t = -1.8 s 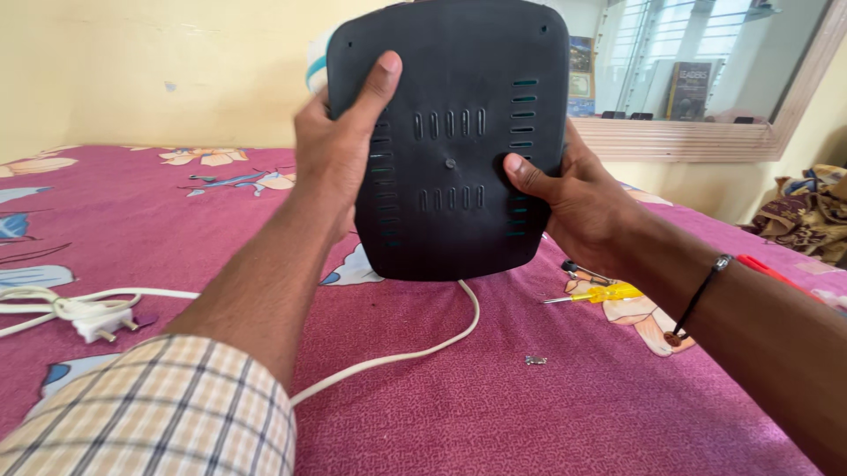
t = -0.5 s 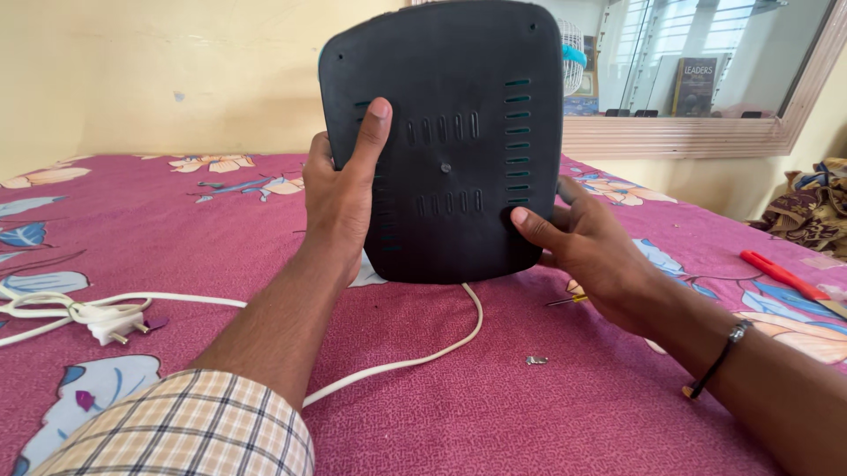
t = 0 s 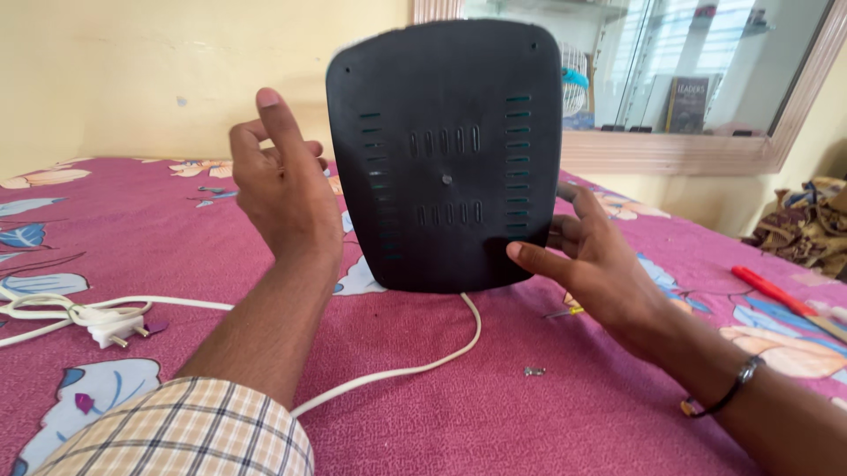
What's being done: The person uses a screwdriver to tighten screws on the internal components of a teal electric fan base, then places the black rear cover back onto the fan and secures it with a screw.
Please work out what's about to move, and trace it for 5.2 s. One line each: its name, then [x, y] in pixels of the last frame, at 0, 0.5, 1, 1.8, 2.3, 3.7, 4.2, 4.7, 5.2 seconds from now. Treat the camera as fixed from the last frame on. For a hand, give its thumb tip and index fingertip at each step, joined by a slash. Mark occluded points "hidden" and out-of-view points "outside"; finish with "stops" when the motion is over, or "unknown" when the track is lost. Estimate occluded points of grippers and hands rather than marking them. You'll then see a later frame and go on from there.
yellow screwdriver: [576, 308] [576, 308] [576, 308] [646, 282] [663, 296] hidden hidden [659, 298] hidden
small black rubber foot: [568, 285] [568, 285] [568, 285] [568, 285] hidden [606, 290] [617, 255] [632, 205] [410, 115]
left hand: [266, 98]/[290, 133] [445, 123]/[431, 141] [531, 206]/[525, 196] [569, 252]/[565, 235] [600, 282]/[608, 249] [596, 295]/[593, 230] [590, 276]/[585, 254] [626, 207]/[632, 180] [414, 114]/[392, 76]
right hand: [515, 250]/[539, 186] [559, 238]/[577, 198] [645, 269]/[642, 266] [636, 283]/[643, 279] [672, 294]/[689, 274] [646, 278]/[652, 276] [647, 280]/[645, 274] [642, 266]/[641, 264] [552, 169]/[561, 154]

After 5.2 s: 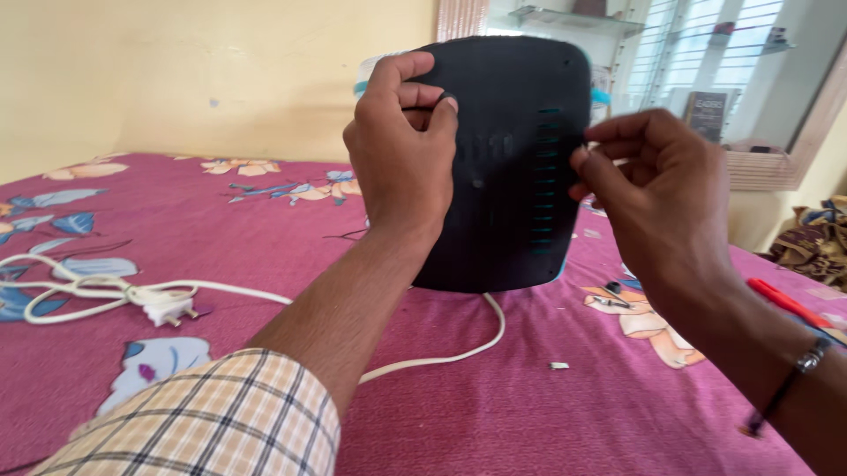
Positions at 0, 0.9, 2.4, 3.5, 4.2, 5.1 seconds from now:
small black rubber foot: [446, 99] [436, 108] [472, 116] [479, 113] [480, 117] [487, 115]
small metal screw: [584, 144] [478, 90] [479, 118] [479, 116] [485, 120] hidden
left hand: [448, 100]/[429, 63] [432, 118]/[433, 100] [469, 124]/[465, 108] [469, 121]/[473, 101] [476, 124]/[475, 109] [481, 121]/[486, 101]
right hand: [582, 155]/[591, 140] [489, 92]/[490, 95] [484, 119]/[487, 121] [486, 117]/[505, 103] [487, 123]/[491, 126] [496, 121]/[481, 122]

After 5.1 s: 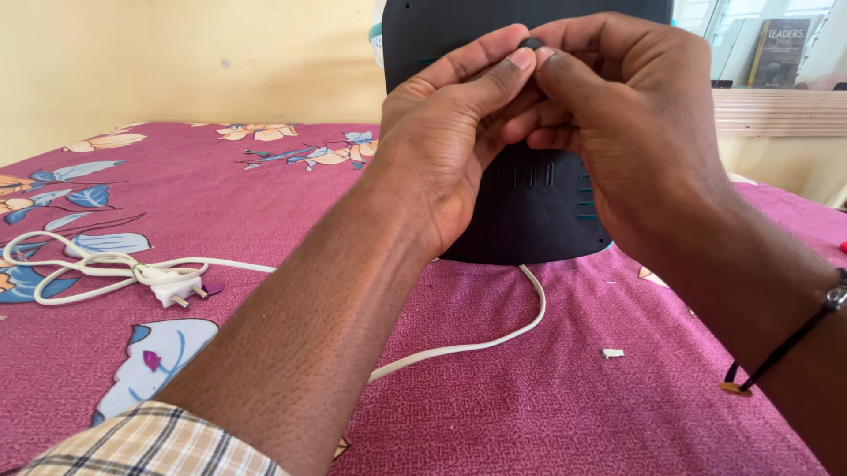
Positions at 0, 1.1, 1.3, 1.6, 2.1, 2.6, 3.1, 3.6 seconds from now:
small black rubber foot: [531, 46] [556, 57] [558, 55] [553, 60] [564, 45] [563, 46] [575, 29] outside
left hand: [521, 57]/[525, 34] [545, 41]/[545, 59] [541, 41]/[543, 60] [539, 39]/[535, 65] [549, 27]/[542, 62] [550, 33]/[544, 73] [565, 13]/[570, 30] outside
right hand: [542, 55]/[522, 58] [566, 55]/[556, 51] [567, 57]/[559, 49] [566, 61]/[559, 49] [571, 49]/[569, 45] [569, 52]/[567, 52] [580, 38]/[581, 36] outside

